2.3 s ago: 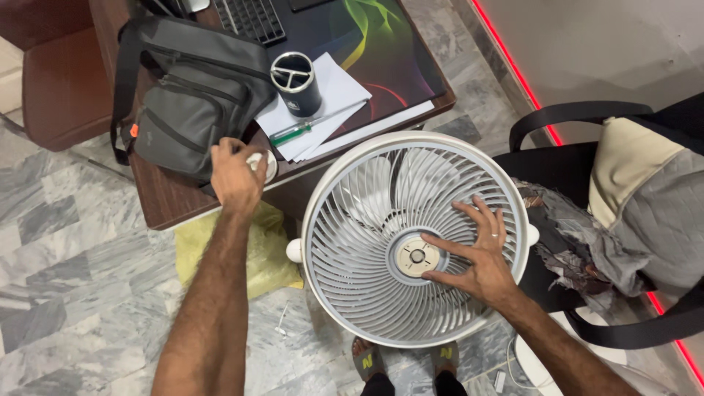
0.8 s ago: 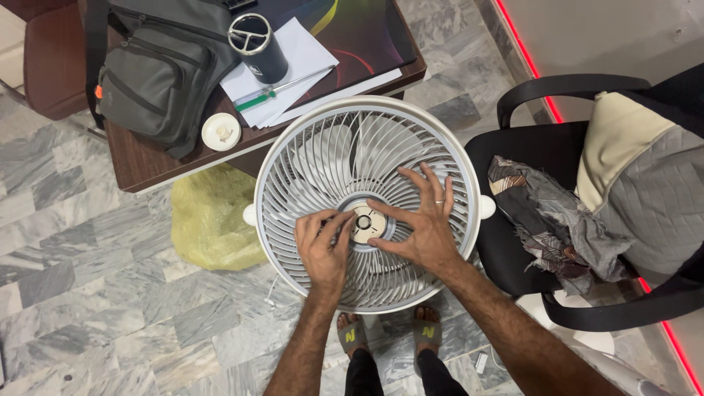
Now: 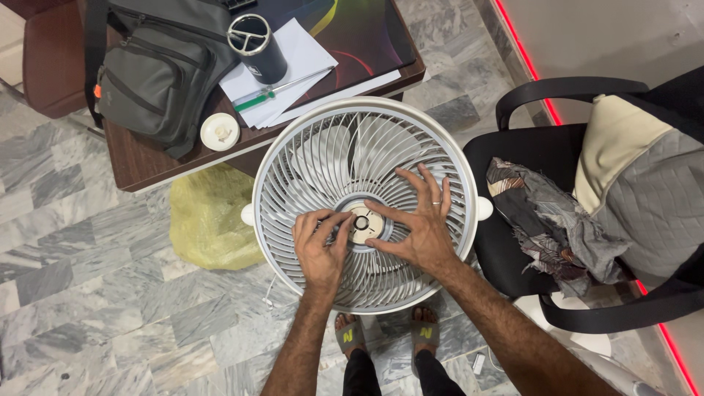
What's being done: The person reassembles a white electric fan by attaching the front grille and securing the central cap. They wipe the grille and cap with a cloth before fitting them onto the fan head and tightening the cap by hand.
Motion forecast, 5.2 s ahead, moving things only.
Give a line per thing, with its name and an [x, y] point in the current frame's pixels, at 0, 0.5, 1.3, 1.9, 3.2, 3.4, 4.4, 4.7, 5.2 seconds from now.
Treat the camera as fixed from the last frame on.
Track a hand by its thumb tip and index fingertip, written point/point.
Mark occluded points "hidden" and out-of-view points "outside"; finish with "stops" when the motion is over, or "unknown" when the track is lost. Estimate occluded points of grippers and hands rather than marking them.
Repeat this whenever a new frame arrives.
left hand: [352, 222]/[345, 213] [353, 223]/[349, 210] [351, 220]/[344, 211] [351, 221]/[347, 210] [355, 250]/[358, 224] [363, 262]/[367, 235] [218, 146]/[210, 145] [221, 147]/[214, 147] [201, 137]/[199, 140]

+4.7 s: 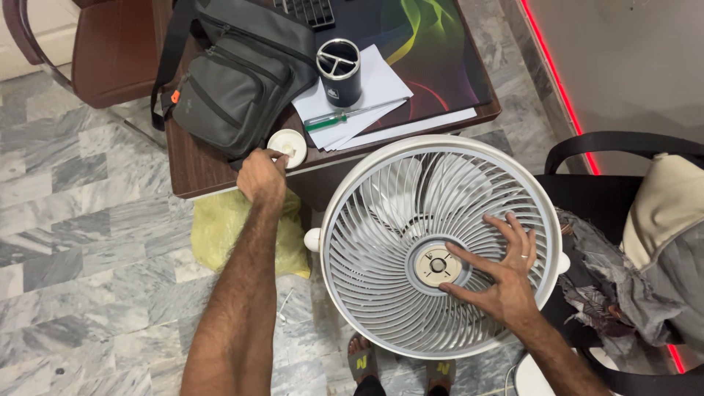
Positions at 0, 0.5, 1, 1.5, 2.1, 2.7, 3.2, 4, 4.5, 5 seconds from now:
small metal screw: hidden [276, 148] [387, 248] [456, 284] [455, 280] stops
left hand: [286, 157]/[278, 156] [274, 147]/[270, 149] [387, 254]/[382, 241] [452, 292]/[449, 282] [451, 288]/[450, 277] [451, 288]/[452, 277] [450, 287]/[452, 273] [452, 286]/[452, 274] [441, 294]/[455, 271] [450, 289]/[452, 276]

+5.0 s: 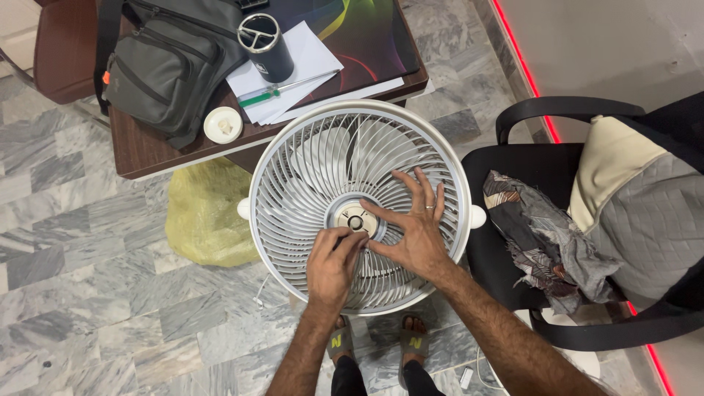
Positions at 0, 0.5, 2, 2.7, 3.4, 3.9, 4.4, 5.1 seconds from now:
left hand: [362, 245]/[361, 232] [360, 249]/[362, 231] [357, 252]/[361, 232] [363, 246]/[360, 234] [365, 244]/[359, 234] [352, 237]/[344, 225] [347, 221]/[341, 212] [227, 168]/[224, 165]

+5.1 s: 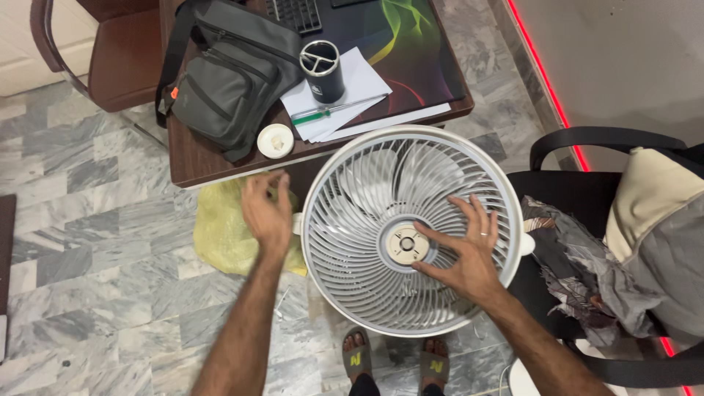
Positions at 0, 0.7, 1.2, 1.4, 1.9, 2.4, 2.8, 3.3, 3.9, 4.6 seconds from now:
small metal screw: hidden [279, 149] [282, 153] [322, 212] [390, 262] [405, 256] stops
left hand: [286, 179]/[282, 176] [279, 150]/[267, 150] [281, 154]/[277, 153] [322, 220]/[318, 210] [390, 271]/[384, 259] [401, 267]/[398, 255] [403, 265]/[400, 255] stops

